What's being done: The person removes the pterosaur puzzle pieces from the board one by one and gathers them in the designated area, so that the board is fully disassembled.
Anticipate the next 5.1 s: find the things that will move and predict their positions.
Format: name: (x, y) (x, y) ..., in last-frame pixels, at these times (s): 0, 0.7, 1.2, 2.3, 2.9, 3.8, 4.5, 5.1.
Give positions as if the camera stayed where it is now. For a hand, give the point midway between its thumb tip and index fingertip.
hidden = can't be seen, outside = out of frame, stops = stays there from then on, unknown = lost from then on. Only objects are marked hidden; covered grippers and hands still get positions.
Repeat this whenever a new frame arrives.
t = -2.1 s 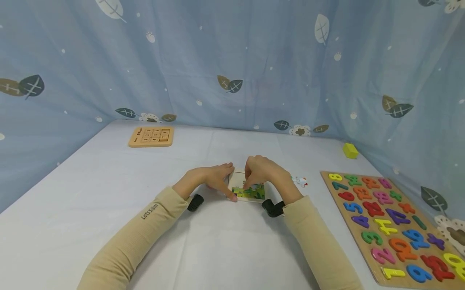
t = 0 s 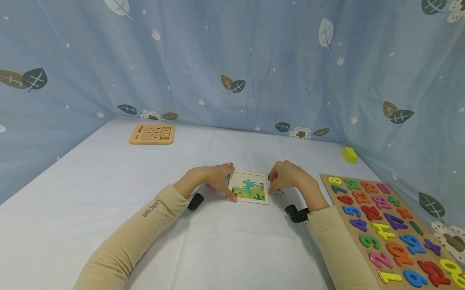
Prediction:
teal pterosaur body puzzle piece: (248, 186) (248, 186) (248, 186) (248, 183) (247, 181) (255, 175) (273, 177) (288, 181)
right hand: (269, 189) (253, 185) (245, 188) (244, 187) (241, 186) (249, 180) (267, 182) (283, 187)

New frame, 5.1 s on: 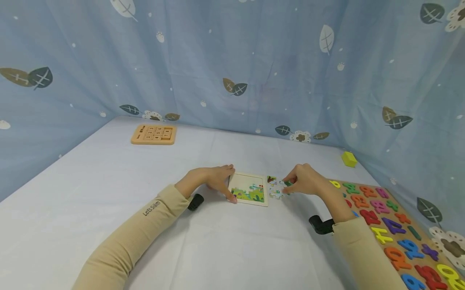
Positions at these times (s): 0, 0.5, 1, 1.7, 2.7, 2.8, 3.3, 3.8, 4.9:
teal pterosaur body puzzle piece: (288, 184) (291, 189) (289, 192) (290, 192) (291, 199) stops
right hand: (283, 190) (287, 194) (285, 197) (284, 197) (283, 192) (280, 191) (260, 189) (251, 189) (254, 190)

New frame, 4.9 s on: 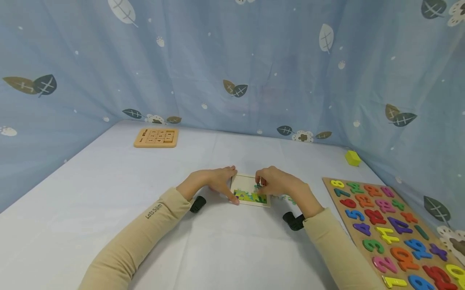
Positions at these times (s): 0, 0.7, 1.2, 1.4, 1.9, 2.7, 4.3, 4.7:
teal, red and green edge puzzle piece: (259, 188) (257, 187) (256, 186) (254, 188) (252, 188) (253, 188) (297, 189) (303, 193)
right hand: (256, 191) (254, 194) (252, 192) (252, 193) (250, 193) (251, 191) (292, 195) (298, 198)

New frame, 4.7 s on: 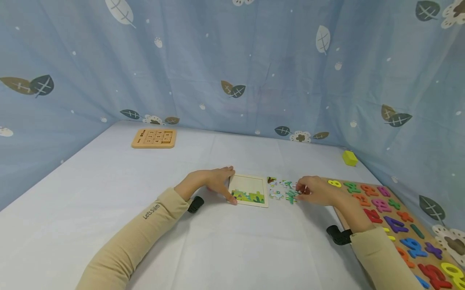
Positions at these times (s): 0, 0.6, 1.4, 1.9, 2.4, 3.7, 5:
right hand: (296, 197) (301, 202) (303, 202) (296, 196) (267, 187) (233, 195) (232, 199)

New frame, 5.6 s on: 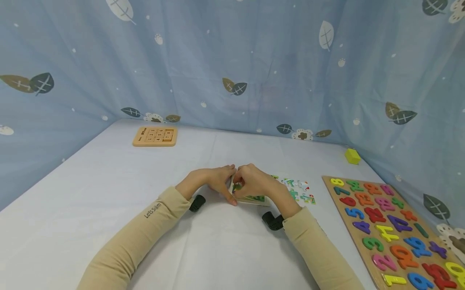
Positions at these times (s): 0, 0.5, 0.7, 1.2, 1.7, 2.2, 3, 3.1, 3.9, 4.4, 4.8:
dark green corner puzzle piece: (238, 187) (239, 188) (238, 188) (239, 189) (240, 189) (246, 190) (266, 194) (269, 195) (278, 203) (279, 206) (279, 206)
right hand: (232, 194) (233, 196) (233, 197) (233, 198) (234, 198) (241, 196) (263, 200) (266, 202) (275, 209) (274, 208) (265, 198)

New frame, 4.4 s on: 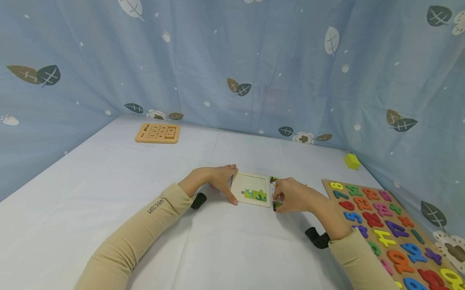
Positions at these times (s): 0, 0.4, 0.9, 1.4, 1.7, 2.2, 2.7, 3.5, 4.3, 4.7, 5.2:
light green edge puzzle piece: (249, 194) (249, 194) (250, 194) (251, 193) (251, 193) (251, 193) (252, 192) (255, 193) (277, 190) (293, 196) (302, 208)
right hand: (274, 209) (266, 199) (248, 195) (249, 197) (249, 197) (249, 197) (250, 197) (253, 197) (276, 193) (290, 201) (300, 211)

